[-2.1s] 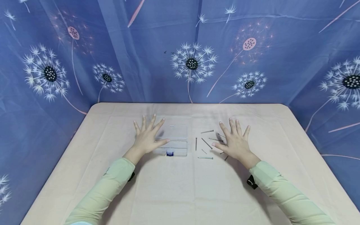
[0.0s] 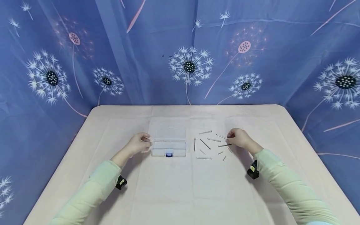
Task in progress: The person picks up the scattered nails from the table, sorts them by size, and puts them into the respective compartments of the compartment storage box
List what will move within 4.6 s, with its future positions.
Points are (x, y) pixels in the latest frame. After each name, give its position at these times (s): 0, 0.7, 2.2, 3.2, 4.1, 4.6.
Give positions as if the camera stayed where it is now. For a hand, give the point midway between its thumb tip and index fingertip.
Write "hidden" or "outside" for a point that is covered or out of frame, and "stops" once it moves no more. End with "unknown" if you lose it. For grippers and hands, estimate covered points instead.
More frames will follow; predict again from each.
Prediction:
long steel nail: (222, 137) (221, 137) (209, 129) (182, 135) (178, 140) (177, 142)
right hand: (229, 139) (230, 139) (218, 131) (191, 135) (184, 139) (184, 138)

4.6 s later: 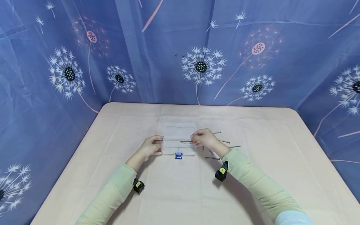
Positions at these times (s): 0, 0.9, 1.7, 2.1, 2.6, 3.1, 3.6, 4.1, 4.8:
long steel nail: (216, 133) (216, 133) (216, 133) (215, 133) (213, 129) (201, 129) (190, 134) (184, 139) (185, 141)
right hand: (194, 137) (217, 129) (222, 134) (223, 134) (221, 131) (209, 132) (198, 137) (191, 139) (189, 139)

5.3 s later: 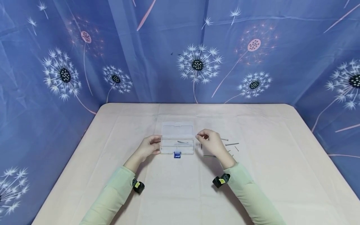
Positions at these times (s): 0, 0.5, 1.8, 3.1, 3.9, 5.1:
long steel nail: (223, 139) hidden (221, 139) (215, 130) (191, 136) (183, 142)
right hand: (199, 136) (212, 135) (228, 140) (221, 133) (200, 135) (190, 137)

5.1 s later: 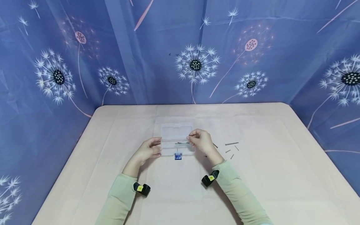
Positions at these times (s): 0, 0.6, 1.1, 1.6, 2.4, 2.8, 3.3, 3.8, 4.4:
long steel nail: (212, 142) (212, 142) (212, 142) (212, 142) (210, 145) (211, 142) (207, 134) (197, 126) (184, 131)
right hand: (190, 138) (198, 134) (213, 136) (218, 145) (219, 149) (219, 148) (215, 138) (204, 130) (192, 133)

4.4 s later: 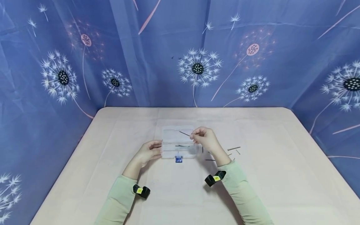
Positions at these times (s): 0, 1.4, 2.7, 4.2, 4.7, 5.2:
long steel nail: (185, 134) (184, 145) hidden hidden hidden hidden
long steel nail: (202, 148) (202, 148) (202, 148) (204, 146) (209, 145) (206, 135)
right hand: (194, 136) (191, 139) (204, 141) (206, 141) (209, 139) (211, 132)

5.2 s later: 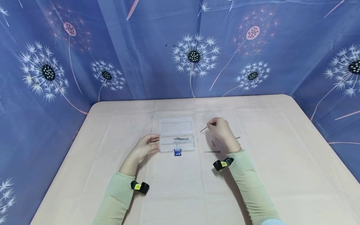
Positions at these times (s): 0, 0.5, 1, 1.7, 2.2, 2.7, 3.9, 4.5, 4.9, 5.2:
long steel nail: (205, 128) (198, 122) (189, 127) (181, 135) hidden hidden hidden hidden hidden hidden
long steel nail: (212, 152) (212, 152) (212, 152) (212, 152) (212, 152) (212, 152) (212, 152) (212, 148) (207, 145) (204, 143)
right hand: (210, 125) (206, 122) (196, 126) (187, 133) (194, 127) (202, 125) (218, 153) (219, 153) (216, 151) (213, 146)

